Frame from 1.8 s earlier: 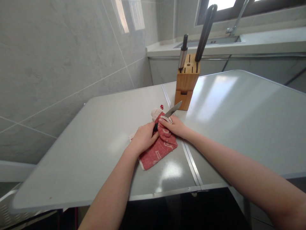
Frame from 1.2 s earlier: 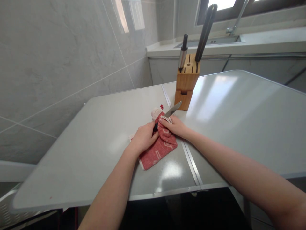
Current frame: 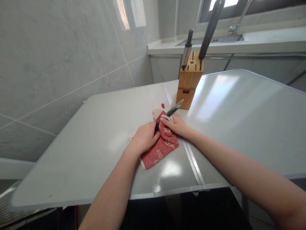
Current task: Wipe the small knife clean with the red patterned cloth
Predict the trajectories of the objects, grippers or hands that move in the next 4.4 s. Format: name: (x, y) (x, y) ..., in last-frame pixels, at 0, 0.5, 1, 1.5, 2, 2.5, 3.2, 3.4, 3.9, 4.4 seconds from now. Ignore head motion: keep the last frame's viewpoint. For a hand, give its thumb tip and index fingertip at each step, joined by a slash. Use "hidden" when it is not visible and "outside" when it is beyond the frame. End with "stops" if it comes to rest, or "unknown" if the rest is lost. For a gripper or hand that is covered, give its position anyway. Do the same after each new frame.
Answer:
small black-handled knife: (169, 114) (169, 114) (169, 114) (169, 114) (170, 114) (170, 113) (168, 111) (166, 111) (160, 109) (168, 113)
left hand: (161, 131)/(159, 130) (161, 131)/(159, 129) (161, 130)/(159, 129) (162, 130)/(161, 128) (161, 128)/(159, 129) (161, 126)/(159, 127) (160, 124)/(158, 127) (159, 123)/(157, 125) (156, 120)/(156, 121) (161, 124)/(160, 126)
right hand: (162, 119)/(163, 123) (162, 119)/(164, 124) (162, 119)/(164, 123) (164, 117)/(164, 122) (165, 116)/(164, 120) (165, 115)/(164, 119) (166, 114)/(165, 115) (166, 114)/(164, 114) (166, 116)/(164, 116) (166, 117)/(165, 116)

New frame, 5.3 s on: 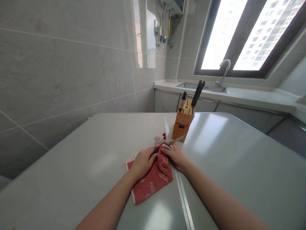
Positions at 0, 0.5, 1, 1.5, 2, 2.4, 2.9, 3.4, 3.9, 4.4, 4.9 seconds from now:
small black-handled knife: (167, 144) (166, 144) (164, 143) (163, 143) (166, 145) (166, 144) (159, 138) (162, 140) (165, 145) stops
left hand: (158, 153)/(159, 155) (157, 153)/(157, 155) (157, 152)/(155, 156) (156, 152)/(157, 154) (158, 154)/(161, 150) (157, 153)/(159, 152) (153, 148)/(153, 152) (154, 149)/(155, 153) (157, 154)/(160, 152) (156, 151)/(157, 154) (157, 152)/(159, 154)

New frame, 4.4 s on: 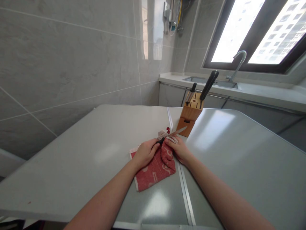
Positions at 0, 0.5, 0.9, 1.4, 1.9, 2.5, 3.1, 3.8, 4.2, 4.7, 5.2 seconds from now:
small black-handled knife: (168, 137) (169, 138) (171, 137) (173, 136) stops
left hand: (159, 144)/(161, 147) (160, 145)/(162, 147) (161, 144)/(163, 144) (160, 144)/(159, 151) (160, 143)/(160, 152) (161, 144)/(159, 151) (165, 153)/(163, 150) (164, 150)/(163, 152) (164, 150)/(162, 152) (163, 147)/(161, 152) (163, 150)/(159, 149)
right hand: (166, 140)/(166, 138) (165, 142)/(163, 139) (167, 140)/(166, 138) (170, 138)/(169, 138) (165, 144)/(164, 141) (170, 138)/(168, 139) (162, 148)/(160, 140) (161, 147)/(159, 142) (162, 145)/(160, 143) (168, 138)/(165, 137) (168, 137)/(166, 137)

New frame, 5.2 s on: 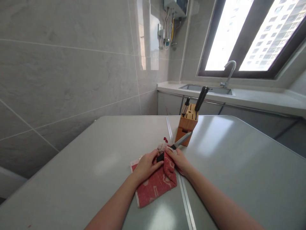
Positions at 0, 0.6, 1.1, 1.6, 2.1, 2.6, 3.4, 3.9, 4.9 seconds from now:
left hand: (163, 162)/(159, 161) (162, 159)/(162, 161) (161, 156)/(160, 163) (164, 162)/(164, 162) (164, 163)/(165, 160) (163, 163)/(162, 163) (161, 158)/(160, 167) stops
right hand: (167, 149)/(165, 148) (170, 147)/(167, 147) (171, 146)/(166, 147) (170, 146)/(166, 147) (169, 147)/(167, 149) (165, 154)/(162, 149) (162, 159)/(160, 155) (162, 156)/(160, 153) (162, 156)/(160, 154)

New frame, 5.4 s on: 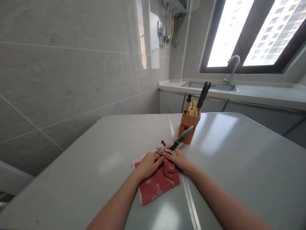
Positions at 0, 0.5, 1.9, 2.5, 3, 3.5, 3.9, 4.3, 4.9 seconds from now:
right hand: (164, 154)/(162, 152) (164, 154)/(162, 151) (172, 145)/(170, 146) (171, 145)/(169, 145) (169, 147)/(165, 146) (168, 147)/(165, 146) (167, 149)/(165, 147) (166, 150)/(165, 148) (164, 156)/(162, 150)

